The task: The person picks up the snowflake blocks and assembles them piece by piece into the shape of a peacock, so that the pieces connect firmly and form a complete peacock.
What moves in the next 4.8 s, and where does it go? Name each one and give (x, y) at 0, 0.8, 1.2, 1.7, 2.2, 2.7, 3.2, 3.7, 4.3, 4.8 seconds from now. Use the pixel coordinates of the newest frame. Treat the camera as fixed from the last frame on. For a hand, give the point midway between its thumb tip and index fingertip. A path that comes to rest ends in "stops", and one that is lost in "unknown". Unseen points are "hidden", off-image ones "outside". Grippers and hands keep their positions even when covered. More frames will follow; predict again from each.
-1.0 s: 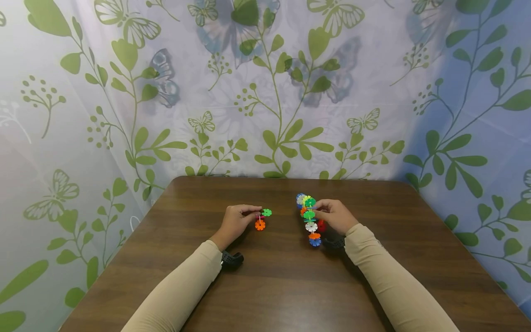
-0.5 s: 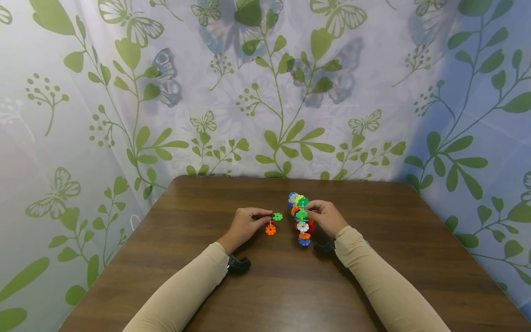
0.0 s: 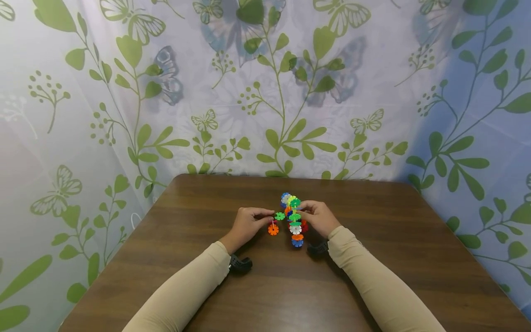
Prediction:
large multicolored snowflake block assembly: (293, 218) (290, 220) (287, 220) (287, 220) (287, 220) (289, 221) (290, 221) (289, 220) (289, 215) (282, 215)
left hand: (277, 217) (279, 218) (277, 217) (277, 218) (278, 217) (278, 219) (277, 217) (269, 209) stops
right hand: (300, 213) (296, 215) (295, 215) (294, 214) (293, 215) (295, 215) (304, 206) (296, 231) (300, 225) (293, 224)

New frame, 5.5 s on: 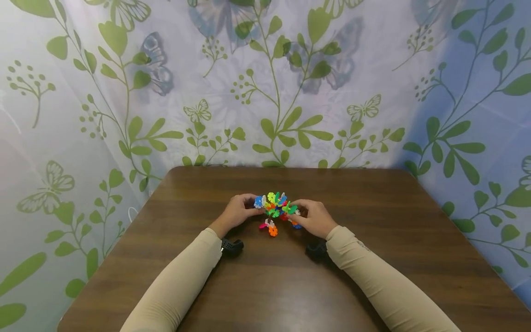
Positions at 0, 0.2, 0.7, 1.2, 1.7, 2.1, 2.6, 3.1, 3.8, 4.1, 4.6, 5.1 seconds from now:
small green, white, orange and pink snowflake block section: (270, 223) (271, 223) (275, 225) (277, 226) (278, 222) (278, 222) (279, 221) (275, 213) stops
large multicolored snowflake block assembly: (278, 207) (277, 206) (280, 207) (280, 207) (279, 203) (279, 204) (279, 204) (276, 197) stops
left hand: (267, 207) (266, 208) (268, 212) (268, 210) (266, 209) (263, 209) (262, 210) (261, 200) (259, 199) (257, 200) (251, 200) (250, 200)
right hand: (292, 213) (295, 216) (294, 213) (293, 213) (291, 207) (297, 210) (302, 207) (300, 201) (301, 201) (302, 202) (312, 202) (314, 202)

